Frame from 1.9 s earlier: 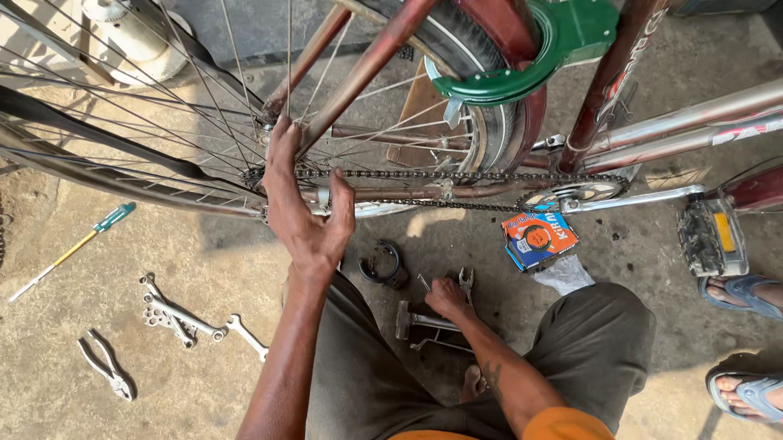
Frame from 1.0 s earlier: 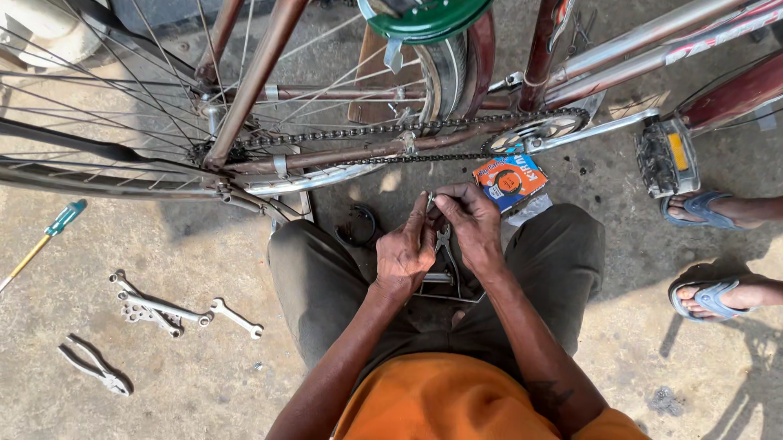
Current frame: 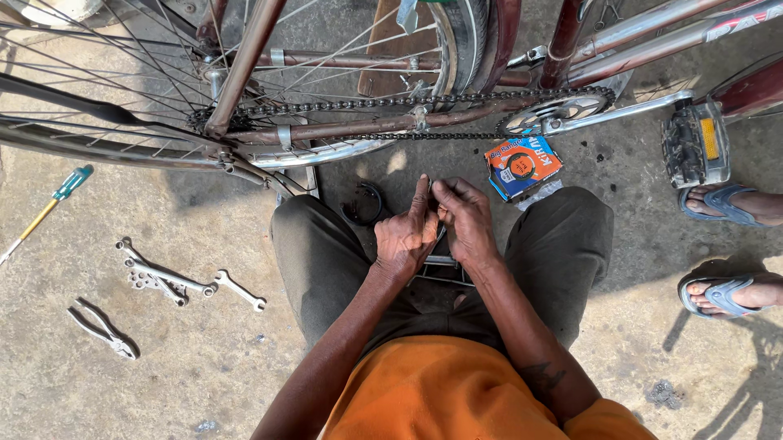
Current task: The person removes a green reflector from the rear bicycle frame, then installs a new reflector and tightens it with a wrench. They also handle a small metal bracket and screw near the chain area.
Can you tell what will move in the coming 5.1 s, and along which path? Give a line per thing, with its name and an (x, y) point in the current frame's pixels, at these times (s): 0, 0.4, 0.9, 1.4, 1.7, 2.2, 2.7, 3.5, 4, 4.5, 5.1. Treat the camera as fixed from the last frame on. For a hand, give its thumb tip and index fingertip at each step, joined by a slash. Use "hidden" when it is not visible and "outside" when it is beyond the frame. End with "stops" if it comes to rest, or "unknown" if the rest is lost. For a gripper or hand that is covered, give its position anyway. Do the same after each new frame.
left hand: (432, 214)/(419, 175) (438, 217)/(425, 175) (441, 207)/(430, 171) (450, 196)/(442, 165) (453, 199)/(458, 189) (459, 198)/(450, 200) (457, 211)/(456, 211) (427, 174)/(433, 168) (431, 185)/(435, 185) (433, 187)/(436, 200) (430, 182)/(432, 184)
right hand: (439, 188)/(438, 182) (443, 183)/(442, 181) (448, 187)/(448, 183) (458, 174)/(451, 176) (462, 183)/(455, 170) (465, 182)/(457, 182) (462, 202)/(454, 192) (492, 183)/(494, 170) (444, 206)/(452, 199) (447, 208)/(449, 196) (441, 204)/(440, 195)

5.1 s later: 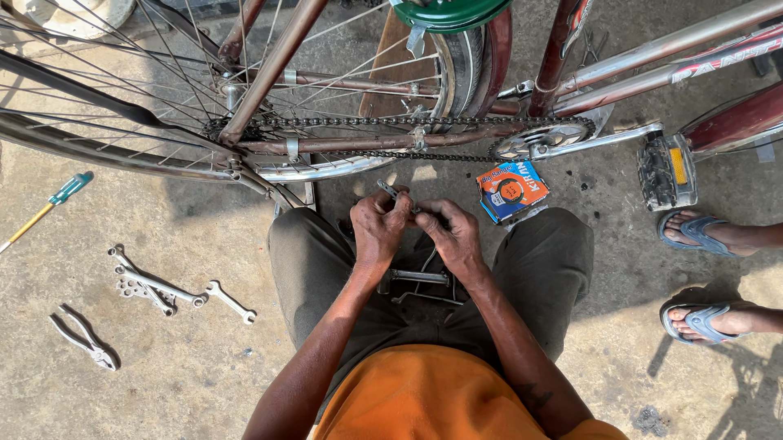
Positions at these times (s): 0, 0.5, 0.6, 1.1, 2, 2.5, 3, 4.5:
perforated metal bracket strip: (391, 192) (394, 194) (393, 193) (411, 198) (397, 206) (412, 197) (404, 188) (367, 191)
left hand: (408, 195)/(411, 198) (412, 197)/(412, 205) (411, 197)/(411, 203) (420, 203)/(416, 221) (387, 197)/(414, 202) (403, 189)/(419, 204) (399, 183)/(407, 196) (350, 168)/(371, 180)
right hand: (418, 217)/(418, 210) (419, 213)/(414, 204) (418, 213)/(413, 208) (424, 223)/(415, 227) (419, 216)/(407, 209) (440, 199)/(431, 198) (433, 202)/(431, 193) (457, 203)/(442, 183)

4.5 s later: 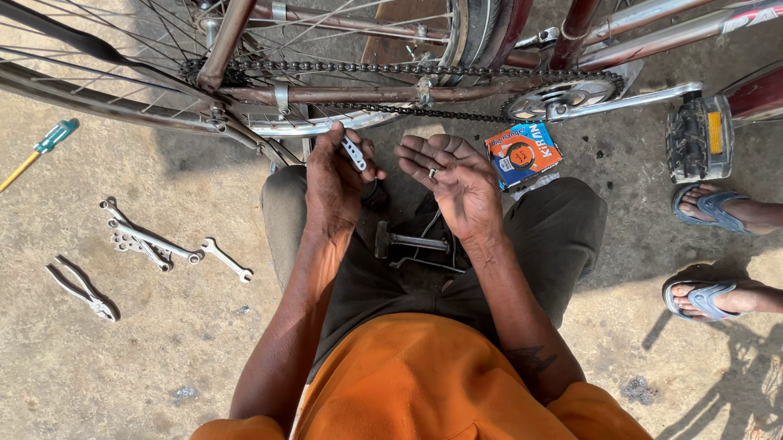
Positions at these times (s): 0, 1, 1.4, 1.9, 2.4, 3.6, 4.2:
perforated metal bracket strip: (352, 152) (361, 202) (366, 196) (393, 174) (431, 143) outside outside
perforated metal bracket strip: hidden (378, 223) (380, 216) (385, 175) hidden (398, 221) (398, 221)
left hand: (334, 125)/(356, 139) (369, 205)/(371, 193) (370, 198)/(368, 187) (396, 169)/(392, 155) (414, 167)/(403, 145) outside (272, 2)/outside
right hand: (447, 168)/(432, 145) (417, 164)/(411, 162) (437, 156)/(440, 148) (398, 187)/(392, 178) (445, 158)/(438, 155) outside outside

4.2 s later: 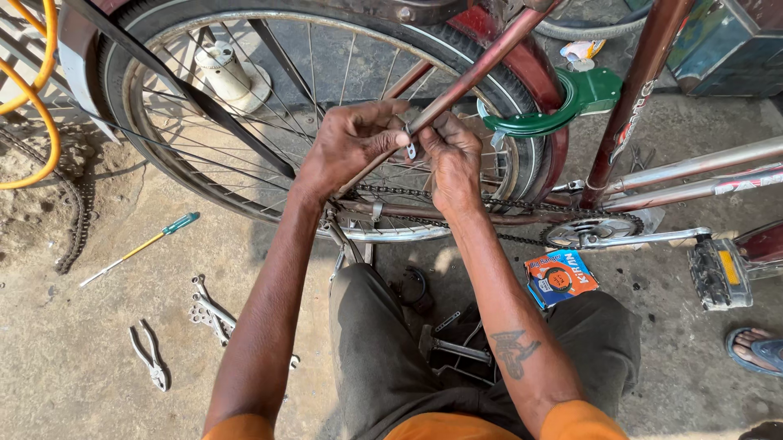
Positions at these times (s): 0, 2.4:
right hand: (423, 126)/(416, 122) (489, 331)/(500, 337)

